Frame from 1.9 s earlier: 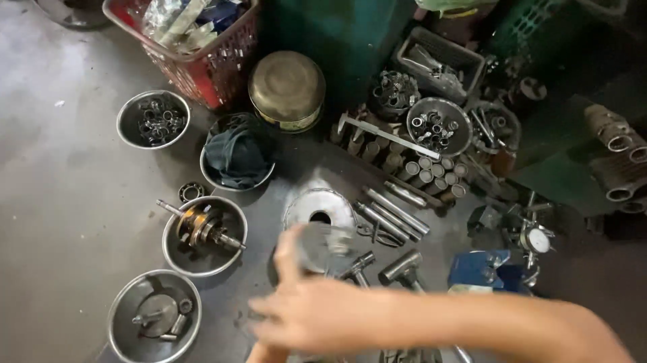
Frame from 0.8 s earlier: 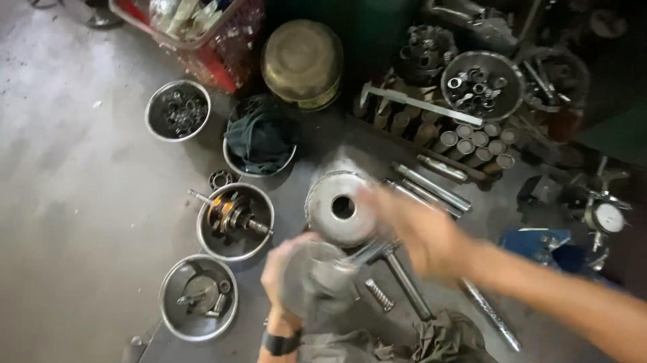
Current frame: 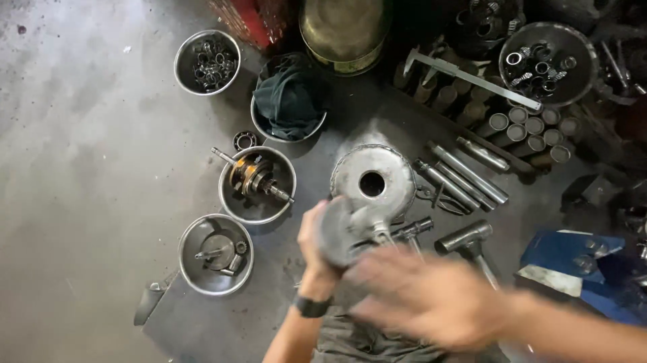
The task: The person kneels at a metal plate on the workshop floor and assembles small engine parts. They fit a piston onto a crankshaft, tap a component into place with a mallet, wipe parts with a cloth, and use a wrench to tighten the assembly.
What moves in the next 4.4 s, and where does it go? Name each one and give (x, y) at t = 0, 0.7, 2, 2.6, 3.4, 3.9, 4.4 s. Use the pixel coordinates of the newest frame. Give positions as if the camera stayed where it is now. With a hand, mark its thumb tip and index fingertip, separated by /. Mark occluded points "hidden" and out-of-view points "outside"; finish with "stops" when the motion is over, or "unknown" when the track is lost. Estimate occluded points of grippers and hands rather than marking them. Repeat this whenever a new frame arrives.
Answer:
steel crankshaft half with connecting rod: (349, 232) (419, 270) (340, 255) (369, 260) (379, 228) (384, 226) (408, 284)
left hand: (326, 209)/(345, 200) (384, 243)/(396, 226) (306, 217)/(335, 216) (337, 223)/(362, 217) (360, 221)/(366, 202) (342, 213)/(364, 214) (377, 235)/(400, 236)
right hand: (383, 300)/(351, 276) (357, 207)/(326, 175) (386, 211)/(372, 173) (384, 184)/(364, 156) (319, 314)/(284, 293) (300, 283)/(269, 264) (360, 214)/(334, 200)

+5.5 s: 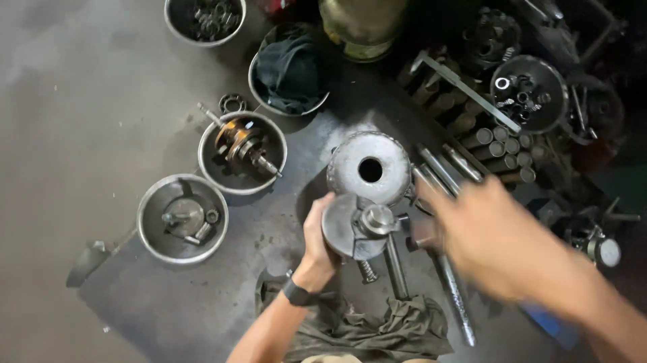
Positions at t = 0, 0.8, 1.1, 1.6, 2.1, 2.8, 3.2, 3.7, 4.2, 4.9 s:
steel crankshaft half with connecting rod: (356, 226) (340, 215) (409, 227) (512, 303) (483, 262) (380, 234) (394, 242) (361, 253) (402, 244) (381, 218)
left hand: (332, 197)/(351, 196) (291, 195)/(356, 215) (350, 205)/(405, 215) (514, 280)/(528, 254) (487, 261)/(493, 235) (345, 196)/(380, 201) (355, 210)/(372, 207) (352, 213)/(364, 201) (369, 211)/(381, 198) (349, 210)/(354, 197)
right hand: (421, 245)/(397, 206) (446, 200)/(440, 190) (466, 205)/(447, 199) outside/(555, 250) (631, 268)/(512, 233) (417, 176)/(419, 175) (371, 160)/(361, 146) (380, 193)/(355, 156) (386, 166)/(365, 131) (321, 271)/(276, 253)

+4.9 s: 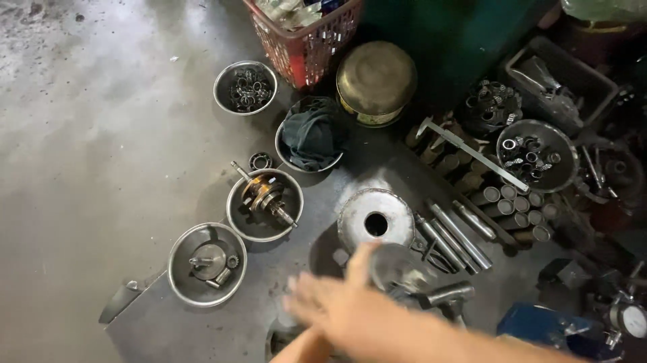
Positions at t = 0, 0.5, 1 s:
left hand: (366, 260)/(371, 248) (376, 278)/(390, 273) unknown
right hand: (333, 313)/(293, 290) (340, 308)/(313, 267) (404, 281)/(391, 260)

